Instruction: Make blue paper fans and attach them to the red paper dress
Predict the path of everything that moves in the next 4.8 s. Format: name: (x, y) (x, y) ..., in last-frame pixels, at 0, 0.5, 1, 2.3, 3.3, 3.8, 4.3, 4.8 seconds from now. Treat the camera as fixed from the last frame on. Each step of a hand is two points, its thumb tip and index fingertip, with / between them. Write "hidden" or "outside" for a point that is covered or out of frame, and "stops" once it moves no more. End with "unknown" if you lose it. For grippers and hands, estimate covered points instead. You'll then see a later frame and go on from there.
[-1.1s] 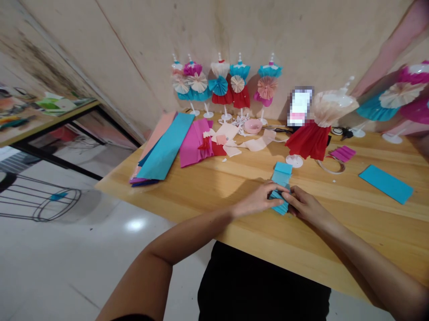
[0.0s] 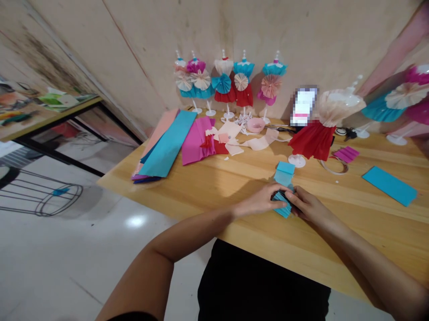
pleated blue paper fan: (282, 205) (282, 205) (281, 205) (278, 202) (283, 207) (269, 182) (277, 180) (295, 196)
yellow and black thread snips: (286, 196) (286, 196) (286, 196) (321, 181) (383, 165) (349, 184) stops
small creased blue paper offcut: (284, 173) (284, 173) (284, 173) (284, 173) (369, 175) (365, 170) stops
left hand: (288, 205)/(293, 193) (288, 206)/(293, 194) (288, 206)/(294, 191) (283, 201)/(283, 182) (284, 219)/(287, 204) (276, 183)/(272, 183) (286, 181)/(278, 186) (306, 188)/(307, 192)
right hand: (287, 194)/(289, 202) (286, 196)/(289, 202) (287, 195)/(287, 200) (307, 189)/(306, 182) (373, 164)/(393, 160) (303, 236)/(295, 209) (302, 216)/(290, 205) (304, 195)/(302, 177)

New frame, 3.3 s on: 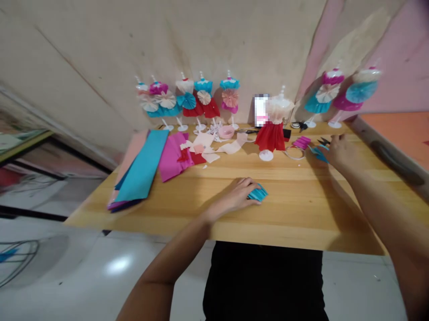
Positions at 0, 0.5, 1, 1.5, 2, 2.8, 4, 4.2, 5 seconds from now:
pleated blue paper fan: (258, 193) (243, 176) (247, 172) (265, 182) (262, 184) (253, 183) (258, 185) stops
yellow and black thread snips: (325, 144) (307, 164) stops
left hand: (260, 203)/(261, 191) (248, 176)/(245, 176) (254, 171)/(250, 177) (270, 173)/(273, 177) (264, 185)/(265, 172) (249, 177)/(255, 179) (263, 200)/(258, 193) (260, 197)/(257, 193) (259, 195)/(258, 191)
right hand: (316, 144)/(329, 138) (277, 213)/(267, 193) (273, 197)/(262, 190) (270, 179)/(267, 165) (271, 181)/(272, 184) (261, 191)/(256, 187) (268, 199)/(264, 192) (268, 197)/(264, 193) (269, 196)/(266, 196)

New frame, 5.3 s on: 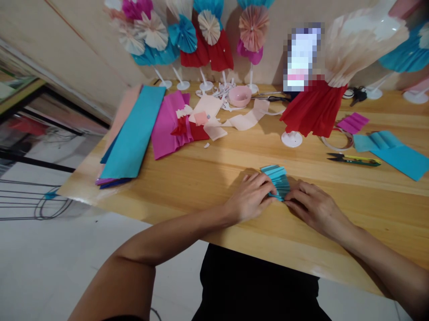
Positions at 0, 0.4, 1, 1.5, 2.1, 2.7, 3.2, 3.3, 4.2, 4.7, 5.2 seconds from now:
left hand: (276, 200)/(275, 195) (276, 199)/(275, 195) (278, 200)/(278, 188) (275, 194)/(276, 191) (274, 195)/(275, 191) (276, 192)/(276, 187) (279, 192)/(276, 182) (280, 193)/(277, 180) (277, 192)/(274, 186) (277, 190)/(274, 188) (278, 193)/(277, 183)
right hand: (289, 202)/(287, 201) (288, 201)/(287, 198) (290, 199)/(288, 198) (288, 198)/(287, 189) (291, 195)/(289, 193) (290, 193)/(289, 182) (290, 193)/(288, 190) (290, 193)/(288, 191) (289, 192)/(289, 184) (291, 194)/(288, 191) (292, 194)/(289, 192)

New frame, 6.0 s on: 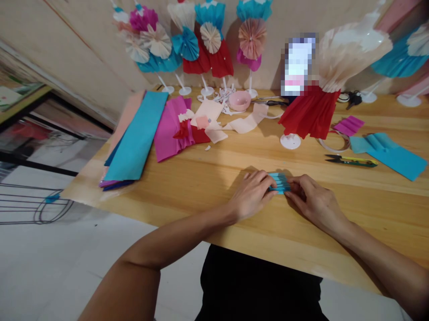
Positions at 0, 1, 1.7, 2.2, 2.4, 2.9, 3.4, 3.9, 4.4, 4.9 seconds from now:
pleated blue paper fan: (279, 183) (278, 186) (278, 188) stops
right hand: (289, 193)/(289, 183) (288, 194)/(289, 188) (289, 194)/(287, 193) (288, 194)/(287, 190) (289, 194)/(285, 190) (287, 196)/(290, 190) (294, 191)/(289, 185) (285, 195)/(283, 190) stops

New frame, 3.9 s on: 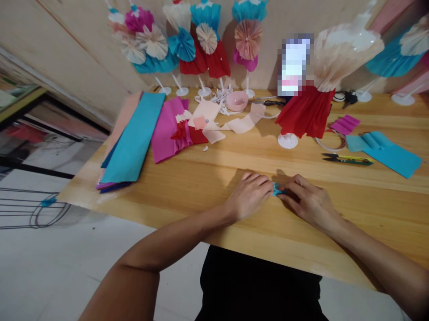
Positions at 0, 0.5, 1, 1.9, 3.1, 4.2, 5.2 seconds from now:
left hand: (274, 191)/(271, 193) (274, 192)/(272, 189) (273, 190)/(271, 191) (273, 190)/(273, 184) (274, 190)/(273, 191) stops

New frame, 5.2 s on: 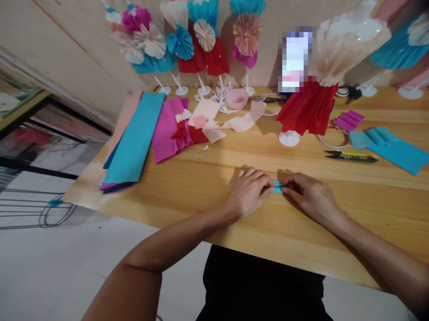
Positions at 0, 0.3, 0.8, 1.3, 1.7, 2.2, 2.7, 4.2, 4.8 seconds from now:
pleated blue paper fan: (277, 186) (276, 185) (275, 185) (274, 184) (276, 187) (277, 189) (277, 190) (319, 165) (323, 169)
left hand: (274, 188)/(272, 188) (274, 186)/(271, 187) (274, 186)/(275, 182) (273, 186)/(274, 180) (275, 187)/(273, 184) (274, 187)/(271, 188) (274, 188)/(271, 188) (319, 177)/(320, 173) (313, 176)/(314, 175)
right hand: (285, 189)/(284, 183) (285, 187)/(286, 183) (286, 188)/(286, 188) (286, 187)/(286, 189) (286, 189)/(287, 189) (288, 189)/(286, 190) (285, 194)/(288, 195) (349, 187)/(345, 177) (332, 178)/(330, 173)

